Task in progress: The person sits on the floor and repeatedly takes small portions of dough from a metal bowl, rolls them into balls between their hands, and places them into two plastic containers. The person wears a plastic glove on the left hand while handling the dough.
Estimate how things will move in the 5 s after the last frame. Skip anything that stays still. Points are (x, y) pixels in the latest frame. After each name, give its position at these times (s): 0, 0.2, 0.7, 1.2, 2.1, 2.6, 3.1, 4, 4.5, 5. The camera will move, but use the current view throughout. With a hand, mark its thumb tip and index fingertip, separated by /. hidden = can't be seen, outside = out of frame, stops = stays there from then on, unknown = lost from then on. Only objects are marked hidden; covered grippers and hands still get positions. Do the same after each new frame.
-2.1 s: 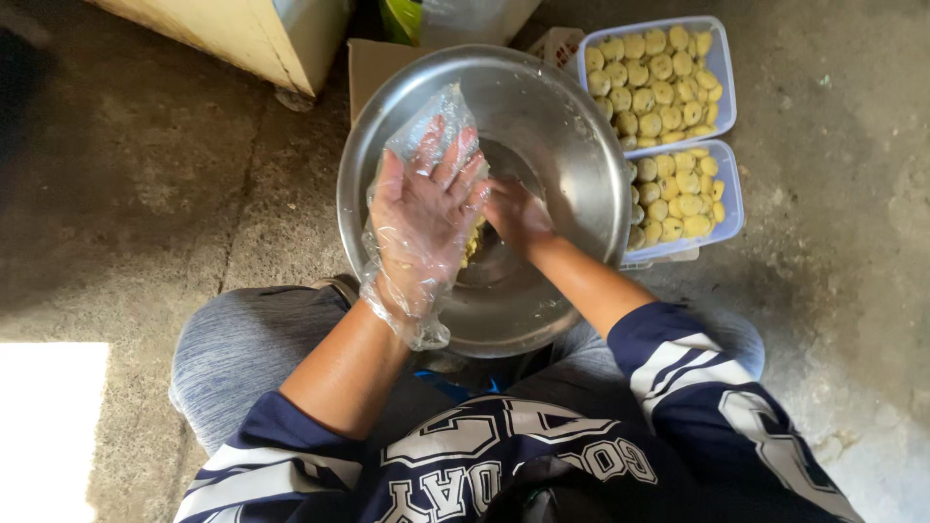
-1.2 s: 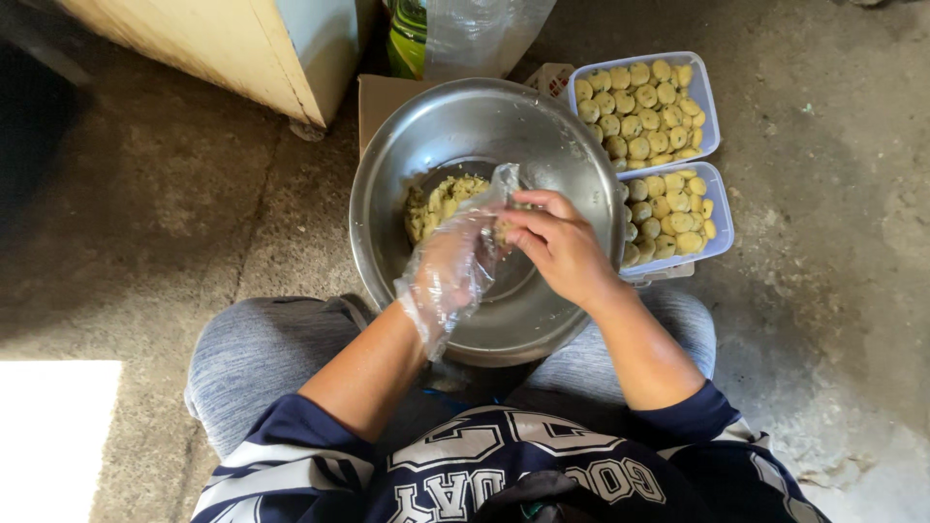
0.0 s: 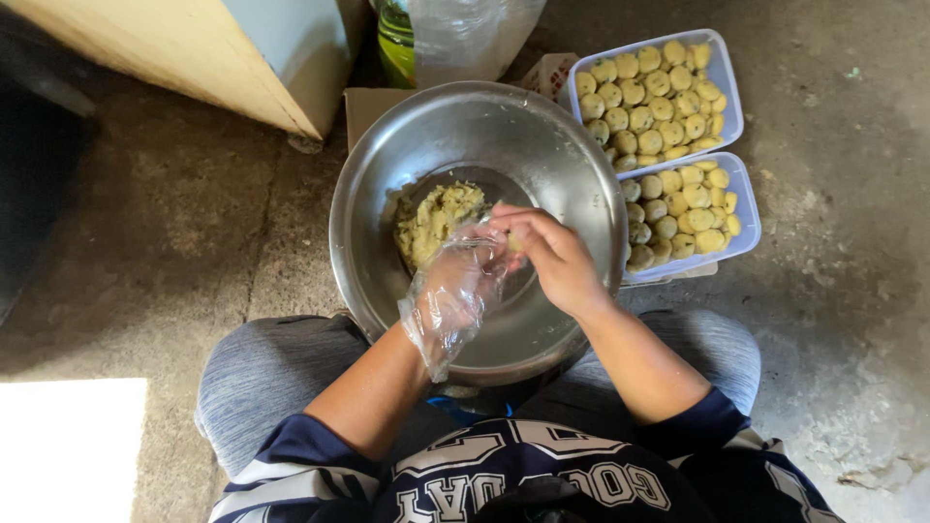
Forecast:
small yellow dough ball: (514, 243) (522, 250) (547, 236) hidden hidden (500, 303) (471, 284) (719, 171) hidden hidden
left hand: (497, 239)/(500, 231) (493, 246)/(492, 235) (479, 239)/(484, 223) (473, 218)/(508, 198) (476, 264)/(501, 233) (448, 290)/(465, 237) (422, 205)/(473, 182) (425, 206)/(443, 190) (418, 202)/(410, 180) (450, 226)/(438, 185)
right hand: (525, 226)/(504, 224) (500, 256)/(498, 232) (519, 235)/(515, 239) (470, 283)/(474, 260) (462, 285)/(457, 222) (486, 330)/(458, 248) (483, 288)/(479, 261) (705, 157)/(726, 150) (501, 217)/(493, 193) (496, 188)/(476, 176)

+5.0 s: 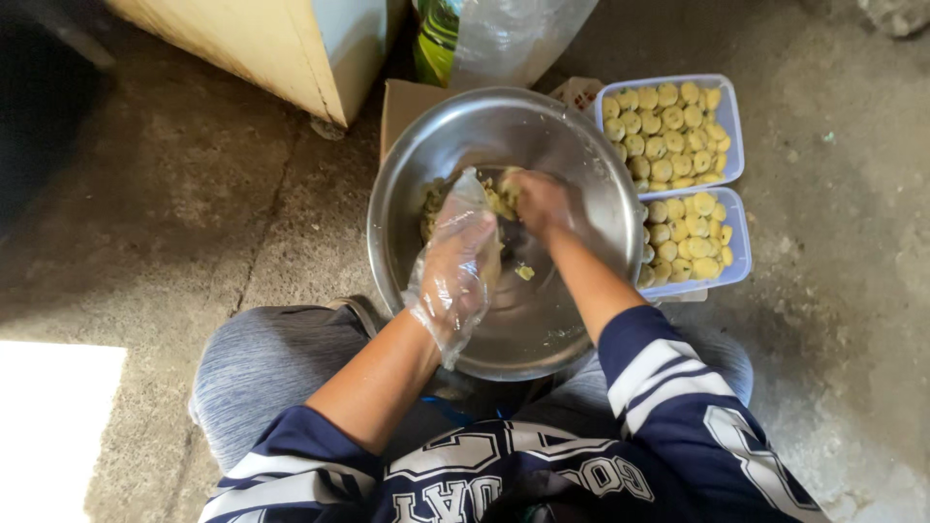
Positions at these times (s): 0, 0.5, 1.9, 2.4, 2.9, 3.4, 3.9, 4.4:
small yellow dough ball: (507, 196) (540, 238) (595, 239) (541, 241) (586, 232) hidden hidden hidden
left hand: (492, 219)/(475, 181) (518, 227)/(526, 208) (553, 270)/(550, 246) (532, 242)/(529, 235) (517, 238)/(513, 215) (491, 223)/(529, 219) (473, 243)/(508, 198) (507, 255)/(535, 232)
right hand: (520, 194)/(502, 180) (532, 246)/(539, 211) (620, 197)/(581, 236) (537, 250)/(527, 235) (564, 239)/(552, 232) (525, 271)/(518, 254) (471, 329)/(469, 268) (496, 280)/(500, 223)

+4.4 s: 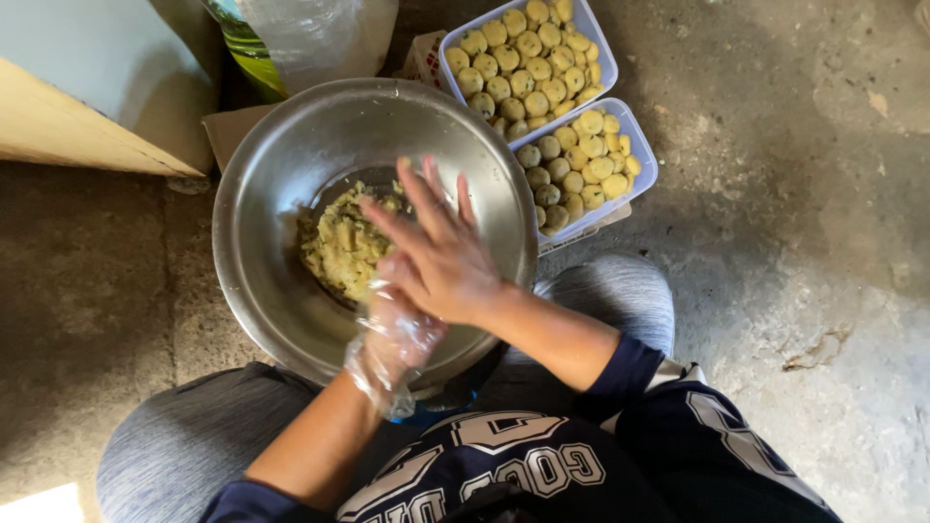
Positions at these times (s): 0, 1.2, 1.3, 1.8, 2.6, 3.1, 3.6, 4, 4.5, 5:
small yellow dough ball: hidden (479, 218) (553, 162) hidden hidden hidden hidden hidden hidden hidden
small yellow dough ball: hidden hidden hidden hidden (431, 239) (437, 252) (453, 217) (471, 206) (482, 203) (464, 199)
left hand: (391, 259)/(416, 222) (314, 226)/(368, 193) (318, 225)/(368, 192) (313, 224)/(365, 191) (398, 246)/(388, 218) (420, 247)/(418, 242) (410, 244)/(411, 238) (420, 258)/(416, 233) (411, 259)/(405, 232) (382, 235)/(402, 215)
right hand: (373, 296)/(350, 240) (487, 235)/(475, 214) (535, 193)/(530, 174) (581, 185)/(592, 165) (420, 266)/(408, 238) (419, 275)/(407, 235) (448, 214)/(429, 200) (449, 221)/(457, 202) (471, 175)/(470, 205) (465, 167)/(469, 207)

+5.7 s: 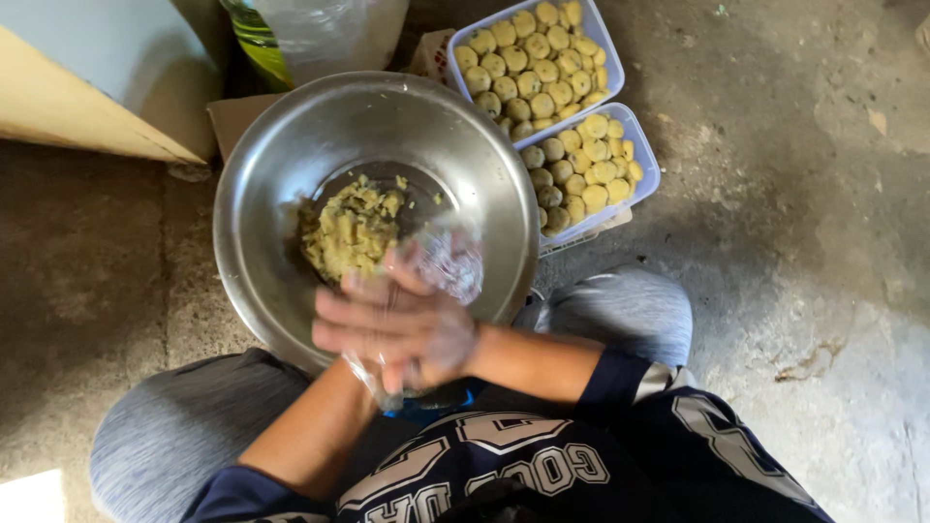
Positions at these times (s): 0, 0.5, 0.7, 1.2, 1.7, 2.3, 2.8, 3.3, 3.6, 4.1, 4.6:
small yellow dough ball: hidden hidden hidden hidden (414, 284) (416, 278) (591, 172) hidden hidden hidden hidden
small yellow dough ball: hidden hidden hidden hidden hidden hidden hidden hidden hidden (440, 211) (461, 240)
left hand: (379, 240)/(429, 208) (369, 238)/(417, 201) (357, 251)/(390, 201) (414, 274)/(430, 227) (419, 251)/(431, 186) (336, 218)/(386, 190) (329, 211)/(376, 183) (272, 207)/(315, 166) (249, 218)/(297, 174) stops
right hand: (377, 332)/(344, 267) (367, 293)/(358, 215) (375, 329)/(337, 270) (382, 288)/(359, 229) (392, 312)/(358, 256) (442, 271)/(425, 247) (580, 168)/(593, 151) (501, 172)/(498, 147) (434, 253)/(396, 183) (428, 223)/(428, 210) (461, 252)/(459, 256)

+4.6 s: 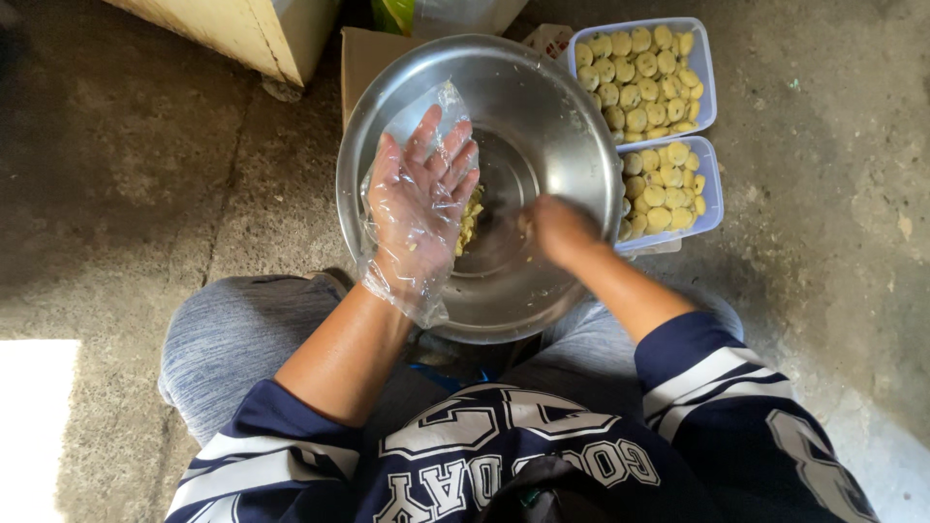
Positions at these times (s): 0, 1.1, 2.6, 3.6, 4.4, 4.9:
small yellow dough ball: (526, 225) (483, 203) hidden hidden hidden (523, 246)
left hand: (386, 137)/(438, 111) (447, 155)/(497, 157) (463, 155)/(510, 163) (458, 222)/(494, 188) (490, 207)/(520, 185) (504, 209)/(533, 167)
right hand: (523, 236)/(519, 240) (511, 197)/(500, 180) (660, 113)/(624, 157) (478, 272)/(451, 212) (495, 224)/(498, 153) (518, 266)/(493, 199)

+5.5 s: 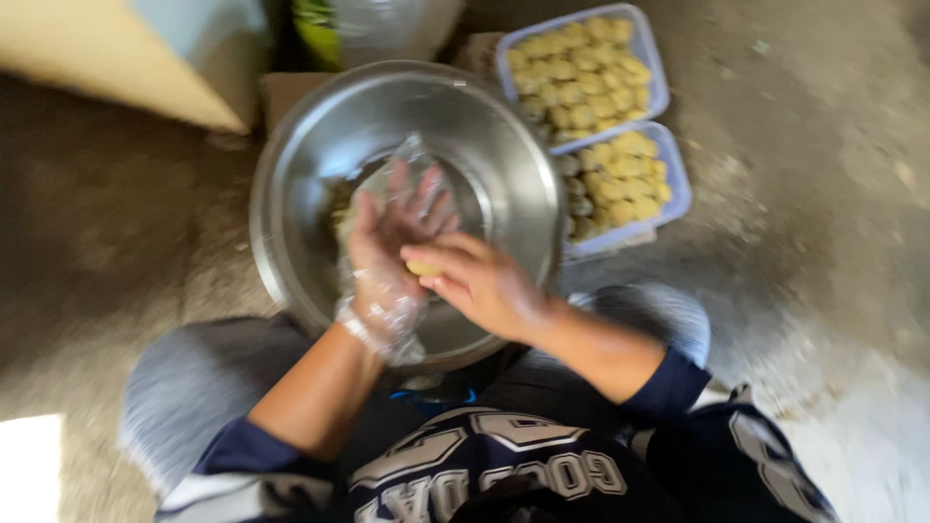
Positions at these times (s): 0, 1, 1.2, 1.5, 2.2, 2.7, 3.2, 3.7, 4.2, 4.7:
small yellow dough ball: hidden hidden hidden hidden (439, 218) (455, 228) (510, 206) (522, 204) (510, 196) hidden
left hand: (360, 186)/(408, 159) (300, 168)/(337, 128) (291, 174)/(332, 134) (265, 183)/(308, 141) (411, 206)/(415, 183) (440, 219)/(432, 210) (432, 226)/(425, 212) (440, 241)/(435, 222) (436, 229)/(442, 205) (396, 203)/(419, 188)
right hand: (447, 267)/(435, 239) (561, 135)/(570, 119) (463, 209)/(445, 165) (416, 213)/(385, 181) (448, 209)/(445, 194) (457, 235)/(443, 199) (512, 172)/(479, 182) (558, 151)/(522, 186) (541, 168)/(519, 181) (554, 137)/(541, 201)

